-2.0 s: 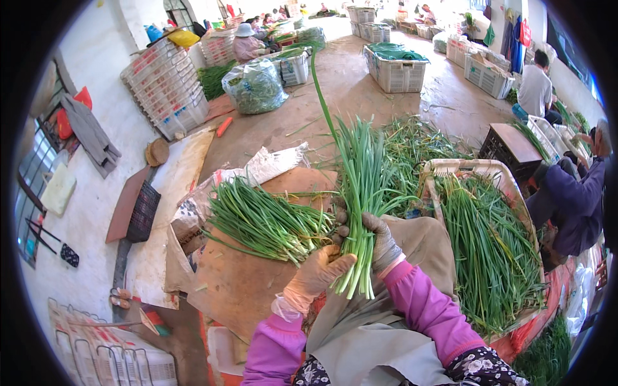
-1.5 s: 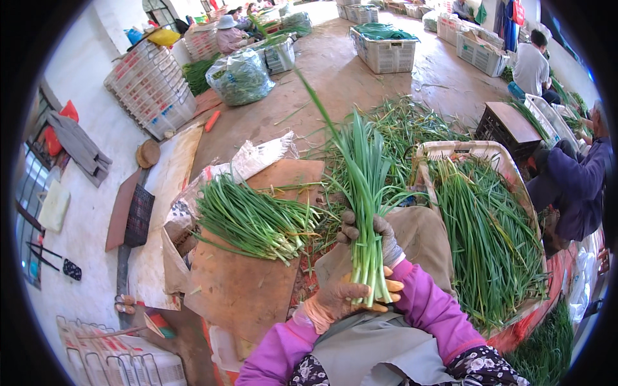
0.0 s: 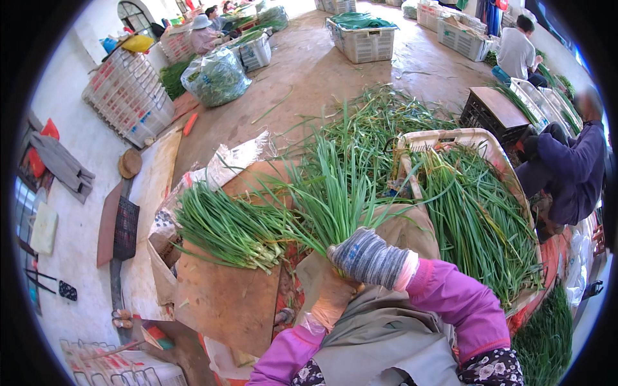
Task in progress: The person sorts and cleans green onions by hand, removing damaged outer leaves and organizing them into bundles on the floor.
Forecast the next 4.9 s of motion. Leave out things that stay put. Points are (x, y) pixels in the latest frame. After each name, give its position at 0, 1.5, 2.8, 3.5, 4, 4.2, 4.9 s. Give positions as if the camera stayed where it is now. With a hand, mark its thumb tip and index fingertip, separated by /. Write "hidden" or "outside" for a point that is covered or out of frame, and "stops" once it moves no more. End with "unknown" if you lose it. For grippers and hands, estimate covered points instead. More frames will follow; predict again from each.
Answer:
bunch of green onions: (340, 214) (332, 223) (333, 202) (371, 239) (399, 224) (408, 220) (443, 203)
red plastic string: hidden hidden hidden hidden (204, 345) (181, 367) (202, 325)
left hand: (358, 274)/(358, 260) (361, 268)/(364, 261) (217, 354)/(225, 346) (217, 315)/(207, 317) (208, 341)/(210, 337) (189, 383)/(191, 379) (238, 290)/(240, 289)
right hand: (343, 261)/(345, 255) (492, 197)/(475, 206) (338, 206)/(328, 207) (336, 188)/(331, 189) (345, 182)/(338, 183) (358, 181)/(350, 183) (417, 186)/(405, 184)

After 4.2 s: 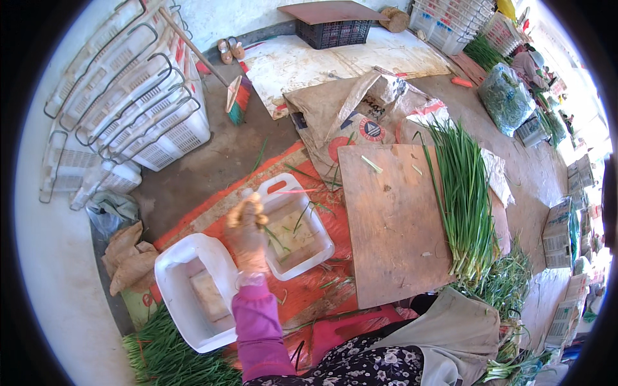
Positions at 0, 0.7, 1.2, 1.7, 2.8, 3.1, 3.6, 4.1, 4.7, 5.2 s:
bunch of green onions: (517, 365) (510, 374) (502, 370) (498, 375) (537, 350) (586, 262) (385, 213) (387, 214) (389, 213) (417, 222)
red plastic string: (290, 191) (423, 232) (422, 243) (480, 263) (527, 309) stops
left hand: (251, 201)/(255, 198) (437, 251)/(432, 249) (423, 321)/(441, 300) (404, 205)/(393, 203) (494, 225)/(481, 189) (459, 257)/(467, 225) (434, 273)/(439, 228) (394, 230)/(392, 190) (401, 223)/(397, 183) (501, 258)/(494, 261)
right hand: (535, 330)/(532, 324) (518, 356)/(518, 348) (502, 376)/(505, 366) (500, 380)/(505, 369) (533, 357)/(535, 345) (573, 276)/(568, 266) (406, 209)/(403, 199) (434, 221)/(430, 219) (527, 276)/(518, 275) (475, 304)/(471, 299)

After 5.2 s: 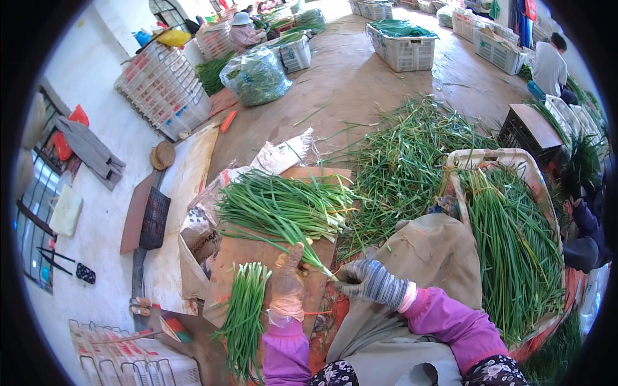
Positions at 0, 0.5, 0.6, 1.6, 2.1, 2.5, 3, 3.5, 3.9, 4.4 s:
bunch of green onions: (295, 241) (306, 231) (306, 235) (239, 249) (276, 237) (262, 241) (242, 255) (255, 254) (284, 229) (279, 220)
left hand: (298, 246)/(307, 245) (311, 246)/(316, 249) (317, 242)/(324, 242) (248, 249)/(259, 243) (290, 236)/(304, 227) (289, 240)/(293, 233) (251, 251)/(262, 243) (276, 249)/(284, 242) (303, 232)/(307, 226) (323, 233)/(315, 225)
right hand: (336, 290)/(339, 282) (340, 263)/(345, 259) (340, 269)/(343, 266) (342, 232)/(347, 231) (330, 263)/(337, 263) (345, 265)/(347, 260) (342, 258)/(346, 251) (321, 221)/(328, 224) (348, 271)/(348, 260) (347, 241)/(342, 240)

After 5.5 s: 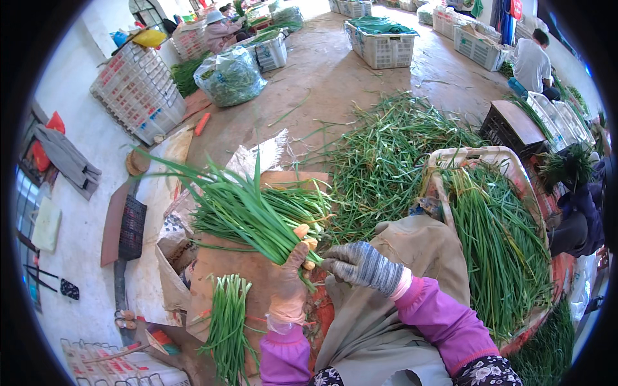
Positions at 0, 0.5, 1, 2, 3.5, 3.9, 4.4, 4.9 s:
bunch of green onions: (259, 220) (242, 233) (221, 240) (243, 242) (253, 233) (247, 238) (234, 232) (231, 232)
left hand: (307, 244)/(301, 231) (284, 246)/(278, 234) (254, 247)/(250, 234) (273, 248)/(279, 239) (291, 237)/(284, 228) (267, 236)/(264, 224) (247, 242)/(257, 222) (252, 241)/(258, 224)
right hand: (329, 269)/(323, 258) (342, 236)/(342, 223) (405, 184)/(390, 184) (319, 246)/(317, 245) (315, 265)/(321, 253) (368, 217)/(367, 207) (324, 268)/(309, 255) (320, 263)/(319, 242)

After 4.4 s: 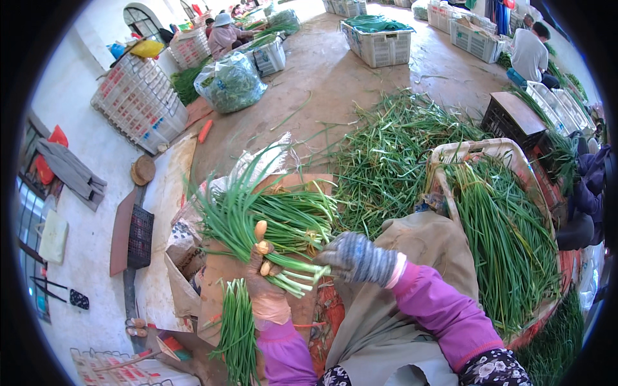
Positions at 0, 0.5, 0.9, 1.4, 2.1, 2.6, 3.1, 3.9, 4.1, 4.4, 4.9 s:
bunch of green onions: (241, 236) (238, 237) (260, 246) (203, 260) (221, 253) (241, 240) (231, 257) (238, 239) (220, 251) (210, 249) (229, 252)
left hand: (255, 246)/(264, 226) (260, 245)/(265, 228) (295, 252)/(293, 241) (221, 259)/(224, 237) (253, 261)/(250, 247) (269, 255)/(269, 245) (261, 257)/(259, 249) (282, 252)/(272, 241) (264, 254)/(253, 244) (251, 266)/(243, 247) (266, 263)/(260, 253)
right hand: (332, 269)/(316, 257) (328, 264)/(325, 243) (324, 280)/(319, 256) (355, 256)/(348, 244) (327, 238)/(335, 234) (326, 237)/(336, 232) (333, 240)/(335, 242) (334, 243)/(327, 247) (383, 197)/(365, 206) (320, 251)/(327, 242) (333, 228)/(334, 230)

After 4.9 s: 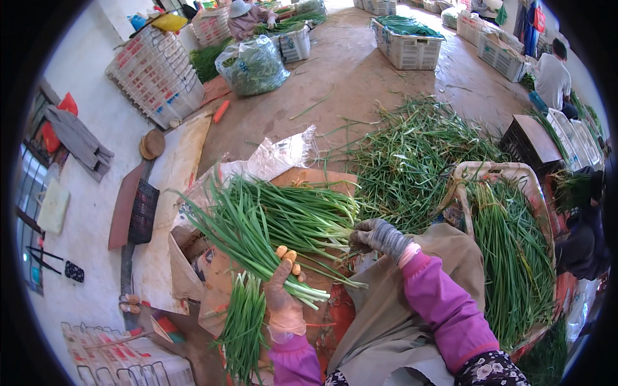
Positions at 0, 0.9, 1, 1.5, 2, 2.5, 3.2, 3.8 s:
bunch of green onions: (249, 247) (258, 252) (263, 250) (232, 256) (244, 252) (239, 244) (253, 245) (268, 244)
left hand: (287, 262)/(281, 250) (291, 262)/(289, 249) (299, 260)/(297, 249) (272, 257)/(260, 243) (286, 255)/(283, 244) (276, 268)/(274, 237) (291, 267)/(282, 248) (304, 261)/(290, 238)
right hand: (354, 231)/(354, 232) (326, 285)/(325, 279) (323, 284)/(324, 275) (379, 212)/(367, 216) (338, 237)/(339, 231) (335, 245)/(341, 240) (342, 248)/(348, 240) (333, 276)/(326, 264)

